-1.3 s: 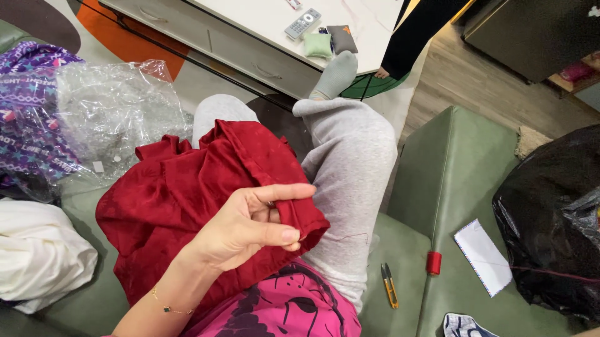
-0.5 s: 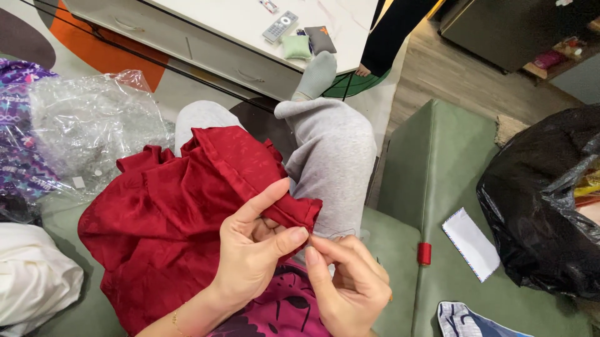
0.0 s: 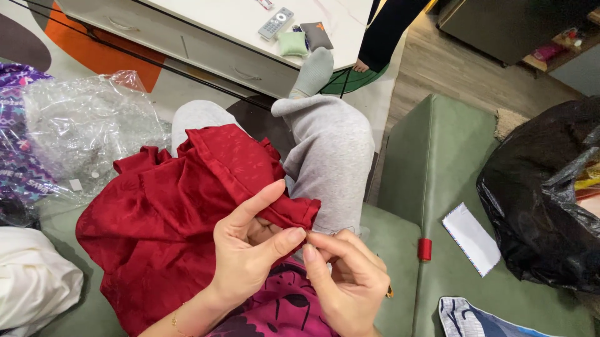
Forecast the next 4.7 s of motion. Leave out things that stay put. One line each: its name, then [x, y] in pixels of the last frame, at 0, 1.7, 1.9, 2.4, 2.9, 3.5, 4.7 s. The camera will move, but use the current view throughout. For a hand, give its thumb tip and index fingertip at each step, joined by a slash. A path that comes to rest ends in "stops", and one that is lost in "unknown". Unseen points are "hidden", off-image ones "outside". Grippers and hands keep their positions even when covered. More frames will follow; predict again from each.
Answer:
sewing needle with red thread: [307, 237] hidden hidden [282, 231] [283, 233] [291, 252] [287, 269]
left hand: [300, 234]/[284, 185] [257, 227]/[244, 194] [262, 224]/[256, 203] [270, 231]/[266, 210] [273, 232]/[268, 210] [281, 252]/[274, 228] [281, 265]/[277, 243]
right hand: [307, 246]/[308, 234] [483, 329]/[483, 326] [366, 258]/[369, 260] [287, 239]/[286, 229] [288, 241]/[289, 230] [303, 250]/[302, 248] [288, 273]/[298, 265]

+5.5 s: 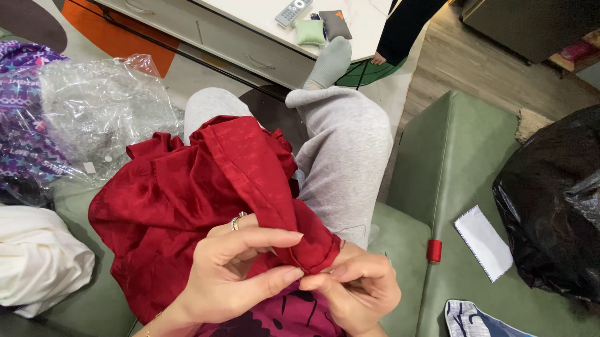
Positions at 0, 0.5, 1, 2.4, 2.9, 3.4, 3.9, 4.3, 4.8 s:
sewing needle with red thread: [311, 273] [300, 265] [299, 260] [302, 280] [295, 268] [298, 264] [301, 270] [303, 270] [308, 269]
left hand: [298, 273]/[296, 239] [292, 255]/[283, 226] [292, 253]/[281, 234] [293, 273]/[289, 243] [296, 264]/[290, 230] [291, 254]/[289, 226] [294, 262]/[294, 230] [296, 265]/[290, 241] [297, 268]/[296, 232]
right hand: [304, 280]/[341, 279] [302, 267]/[311, 267] [307, 261]/[309, 260] [295, 284]/[310, 278] [302, 267]/[306, 262] [300, 267]/[306, 260] [305, 270]/[309, 268] [296, 282]/[312, 268] [293, 274]/[317, 265]

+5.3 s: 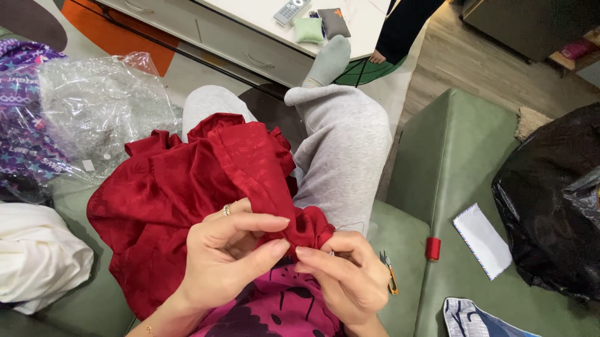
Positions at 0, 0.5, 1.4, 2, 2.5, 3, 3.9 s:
sewing needle with red thread: [294, 255] [294, 259] [294, 255] [297, 264] [305, 245] [315, 224] [324, 219]
left hand: [286, 244]/[283, 224] [289, 250]/[284, 226] [287, 246]/[283, 224] [291, 256]/[287, 235] [304, 262]/[304, 226] [301, 234]/[309, 210] [310, 239]/[305, 188]
right hand: [303, 257]/[303, 251] [298, 261]/[302, 256] [300, 254]/[302, 251] [303, 259]/[305, 260] [305, 251]/[313, 245] [313, 235]/[320, 220] [328, 219]/[333, 219]

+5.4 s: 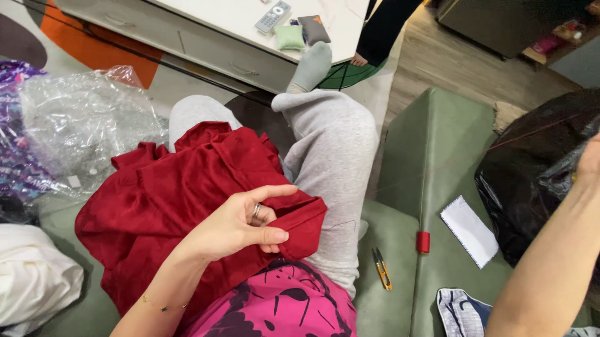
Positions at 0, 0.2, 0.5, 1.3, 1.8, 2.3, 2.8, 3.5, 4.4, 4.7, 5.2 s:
red satin garment: [187, 211] [195, 215] [198, 211] [193, 214] [195, 209] [194, 207] [197, 205] [198, 204] [202, 203] stops
sewing needle with red thread: hidden hidden outside [467, 183] [328, 248] [310, 242] [308, 244] [308, 248] [309, 245] [305, 241] [307, 246]
left hand: [286, 239]/[297, 192] [281, 246]/[295, 208] [274, 251]/[287, 242] [306, 220]/[319, 226] [284, 218]/[266, 204] [300, 243]/[301, 217] [300, 245]/[301, 217] [301, 249]/[301, 220] [301, 246]/[297, 214] [296, 234]/[293, 218] [298, 245]/[294, 217]

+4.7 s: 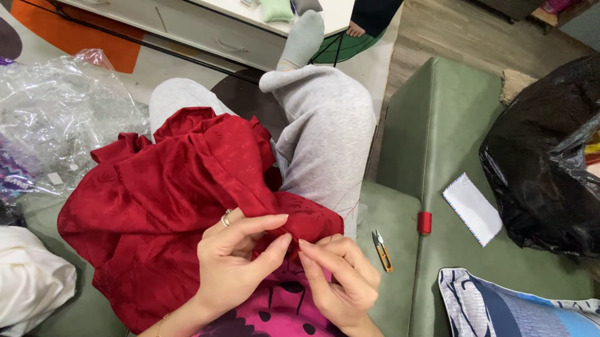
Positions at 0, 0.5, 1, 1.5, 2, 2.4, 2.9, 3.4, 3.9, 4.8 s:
sewing needle with red thread: [297, 243] [300, 249] [299, 250] [300, 255] [301, 259] [303, 264] [299, 256] [296, 256] [299, 261] [299, 251]
left hand: [288, 235]/[284, 218] [290, 246]/[285, 216] [291, 249]/[286, 216] [293, 253]/[289, 218] [294, 256]/[289, 223] [296, 262]/[294, 221] [288, 247]/[286, 224] [287, 251]/[284, 221] [293, 258]/[288, 225] [295, 259]/[287, 231]
right hand: [302, 252]/[305, 243] [307, 251]/[307, 247] [310, 255]/[306, 249] [309, 258]/[307, 252] [297, 264]/[308, 257] [300, 264]/[309, 263] [302, 258]/[306, 253] [309, 260]/[302, 255] [313, 261]/[306, 261] [311, 254]/[307, 249]

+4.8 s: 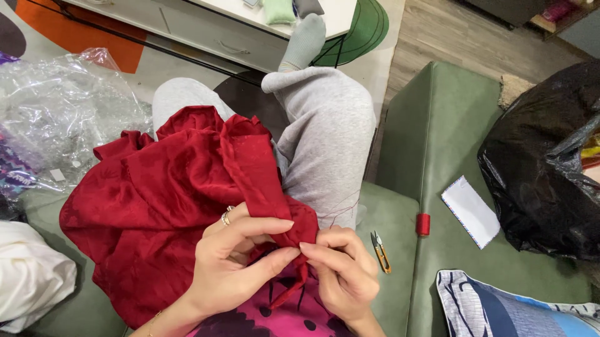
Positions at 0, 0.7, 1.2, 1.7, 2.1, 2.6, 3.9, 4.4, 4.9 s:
sewing needle with red thread: [299, 246] [295, 248] [298, 255] [299, 259] [304, 242] [313, 230] [468, 149] [583, 71] hidden
left hand: [295, 254]/[287, 225] [288, 246]/[284, 219] [291, 250]/[284, 224] [291, 256]/[292, 222] [305, 257]/[306, 220] [301, 254]/[314, 229] [280, 236]/[263, 249] [267, 232]/[253, 250] [260, 221]/[237, 249]
right hand: [311, 250]/[306, 244] [308, 252]/[303, 245] [305, 258]/[305, 251] [306, 257]/[307, 254] [299, 242]/[313, 240] [315, 231]/[312, 222] [482, 146]/[474, 145] [598, 75]/[593, 72] outside

